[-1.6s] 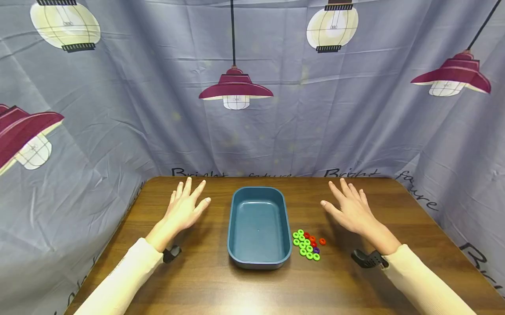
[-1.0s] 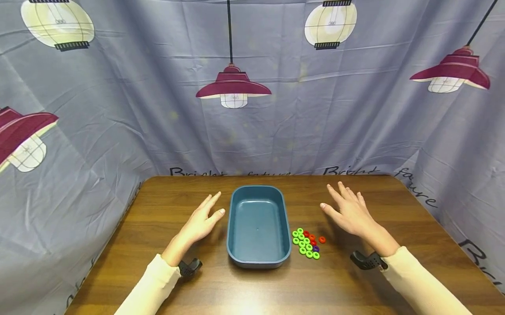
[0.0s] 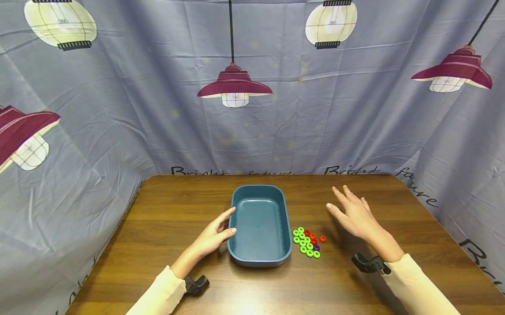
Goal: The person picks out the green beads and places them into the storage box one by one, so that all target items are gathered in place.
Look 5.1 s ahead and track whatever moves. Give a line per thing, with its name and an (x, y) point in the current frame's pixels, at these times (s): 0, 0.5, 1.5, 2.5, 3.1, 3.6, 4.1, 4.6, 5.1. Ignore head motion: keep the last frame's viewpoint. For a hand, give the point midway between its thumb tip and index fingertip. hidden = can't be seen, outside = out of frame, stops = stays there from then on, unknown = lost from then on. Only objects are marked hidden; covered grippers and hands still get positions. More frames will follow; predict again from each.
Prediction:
right hand: (336, 196) (335, 199) (314, 211) (306, 228) (306, 230) (305, 229) (307, 221) (301, 225) (299, 226)

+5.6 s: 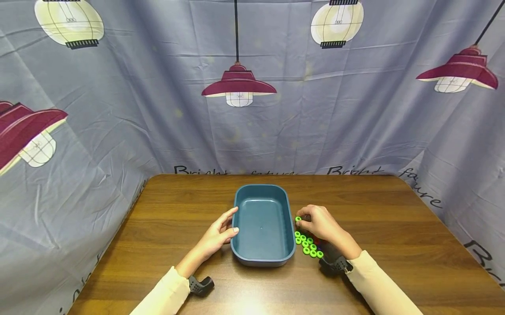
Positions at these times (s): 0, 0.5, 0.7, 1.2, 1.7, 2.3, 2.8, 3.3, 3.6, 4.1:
green ring bead: (298, 219) (279, 212) (267, 217) (245, 230) (246, 237) (246, 242) stops
right hand: (302, 221) (283, 215) (269, 222) (248, 234) (251, 243) (251, 247) (250, 240) (290, 214) (304, 219) (301, 233)

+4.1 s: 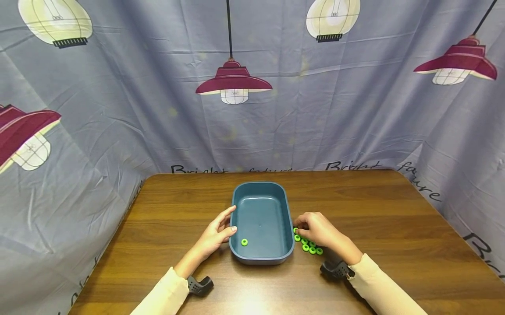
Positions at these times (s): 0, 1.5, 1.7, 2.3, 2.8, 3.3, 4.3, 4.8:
green ring bead: (296, 230) (298, 216) (299, 212) (279, 211) (256, 225) (247, 235) (248, 246) (246, 247)
right hand: (300, 230) (303, 218) (304, 214) (281, 214) (260, 228) (252, 239) (255, 250) (255, 250)

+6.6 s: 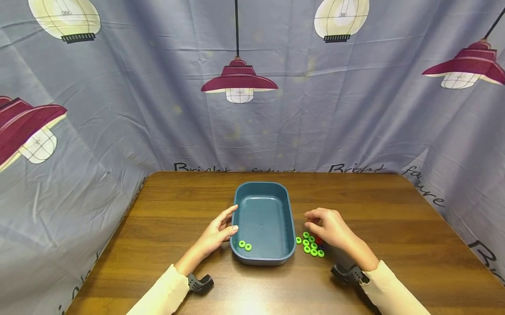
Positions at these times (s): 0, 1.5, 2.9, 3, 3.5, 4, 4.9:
green ring bead: (305, 234) (305, 232) (296, 213) (292, 212) (265, 219) (253, 230) (253, 235)
right hand: (311, 222) (311, 234) (300, 215) (296, 214) (269, 222) (257, 232) (258, 239)

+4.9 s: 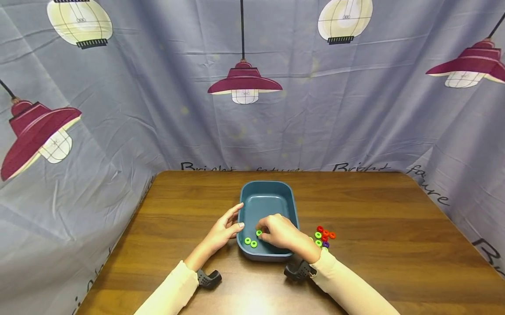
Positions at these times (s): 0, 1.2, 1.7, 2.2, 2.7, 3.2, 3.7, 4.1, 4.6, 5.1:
right hand: (264, 236) (266, 242) (265, 243) (265, 243) (265, 245) (263, 245) (266, 227) (303, 213) (308, 224) (306, 237)

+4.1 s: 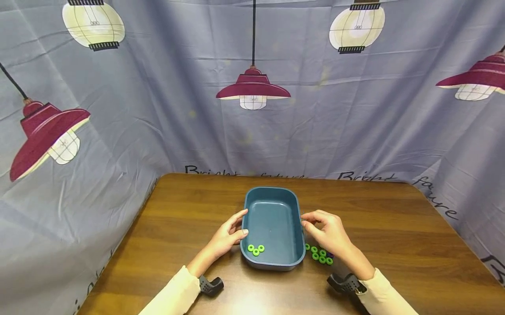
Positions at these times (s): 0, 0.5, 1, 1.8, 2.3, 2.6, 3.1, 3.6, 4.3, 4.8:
green ring bead: (307, 247) (307, 247) (307, 247) (307, 246) (307, 243) (307, 240) (310, 228) (293, 212) (267, 223) (263, 231)
right hand: (308, 221) (313, 233) (310, 246) (311, 248) (311, 246) (311, 243) (316, 230) (297, 213) (271, 225) (267, 233)

